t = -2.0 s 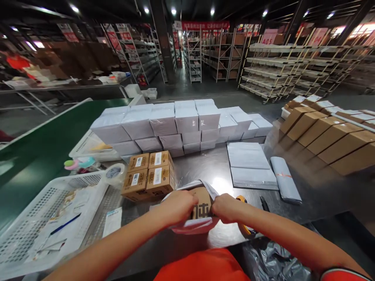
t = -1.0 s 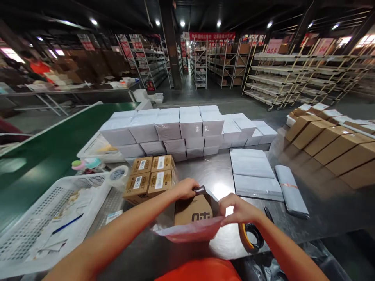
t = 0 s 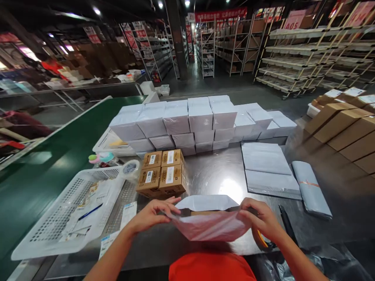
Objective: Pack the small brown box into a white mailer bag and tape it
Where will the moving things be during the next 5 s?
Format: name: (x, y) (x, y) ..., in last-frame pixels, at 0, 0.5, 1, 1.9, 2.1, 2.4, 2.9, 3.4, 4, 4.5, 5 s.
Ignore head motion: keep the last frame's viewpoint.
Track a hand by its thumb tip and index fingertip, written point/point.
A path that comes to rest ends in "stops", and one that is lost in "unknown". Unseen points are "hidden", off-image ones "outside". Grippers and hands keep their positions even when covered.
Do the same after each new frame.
white mailer bag (packed with a box): (208, 223) (206, 218) (204, 228) (194, 235) (196, 236) (196, 236) (200, 237) (199, 238) (203, 233) (198, 233) (201, 229)
left hand: (173, 222)/(174, 221) (170, 202)/(171, 208) unknown
right hand: (239, 211)/(243, 217) (243, 221)/(238, 218) (240, 211)/(241, 220) (158, 219)/(164, 216) (158, 226)/(164, 217) (155, 224)/(164, 215) (178, 201)/(178, 201) (164, 219)/(165, 217) unknown

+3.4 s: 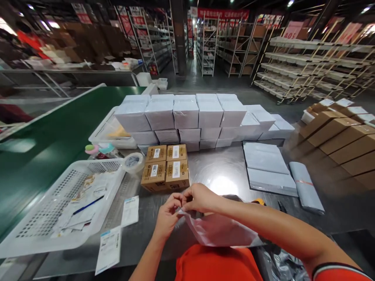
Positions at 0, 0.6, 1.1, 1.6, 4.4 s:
white mailer bag (packed with a box): (220, 229) (218, 226) (213, 225) (221, 221) (214, 207)
yellow and black tape dispenser: (258, 204) (258, 204) (258, 204) (258, 204) (261, 222)
left hand: (188, 209)/(182, 211) (179, 214)/(174, 214) (179, 215)/(173, 215) (180, 211)/(176, 212) (217, 182)/(213, 174)

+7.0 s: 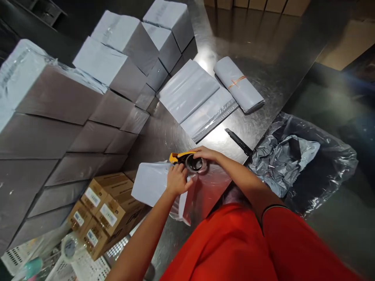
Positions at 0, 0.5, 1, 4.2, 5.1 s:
white mailer bag (packed with a box): (161, 188) (161, 186) hidden (140, 195) (135, 183)
yellow and black tape dispenser: (189, 161) (189, 168) (190, 175) (196, 176) (174, 157)
left hand: (191, 176)/(185, 174) (176, 155)/(172, 156) unknown

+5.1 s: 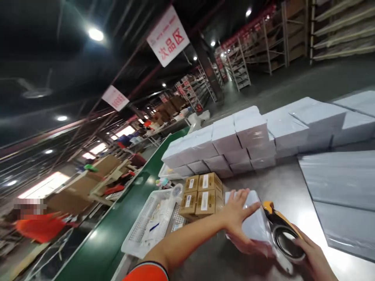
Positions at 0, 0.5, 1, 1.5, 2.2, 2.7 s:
white mailer bag (packed with a box): (251, 221) (242, 221) (251, 234) (249, 232) (257, 247) (262, 239)
yellow and black tape dispenser: (283, 232) outside outside outside outside outside
left hand: (252, 253)/(260, 202) (253, 248)/(253, 203) (247, 265)/(253, 214) (274, 253)/(268, 231) (243, 278)/(280, 269) (278, 250)/(278, 222)
right hand: (289, 234)/(285, 221) outside/(303, 271) unknown

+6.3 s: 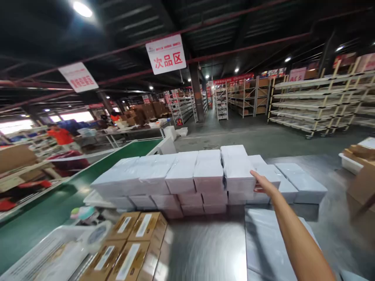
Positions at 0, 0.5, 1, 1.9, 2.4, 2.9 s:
small brown box with barcode label: (104, 261) (104, 261) (104, 261) (112, 278) outside outside
small brown box with barcode label: (134, 264) (134, 264) (134, 264) outside outside outside
right hand: (248, 170)/(248, 177) (243, 273)/(243, 279) outside unknown

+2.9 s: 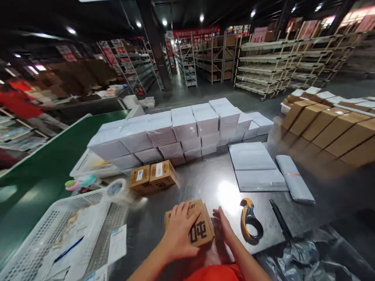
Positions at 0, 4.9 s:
small brown box with barcode label: (190, 224) (191, 202)
flat white mailer bag: (256, 166) (246, 155)
left hand: (195, 248)/(200, 210) (198, 199)/(195, 189)
right hand: (221, 206)/(212, 211) (253, 148)/(246, 150)

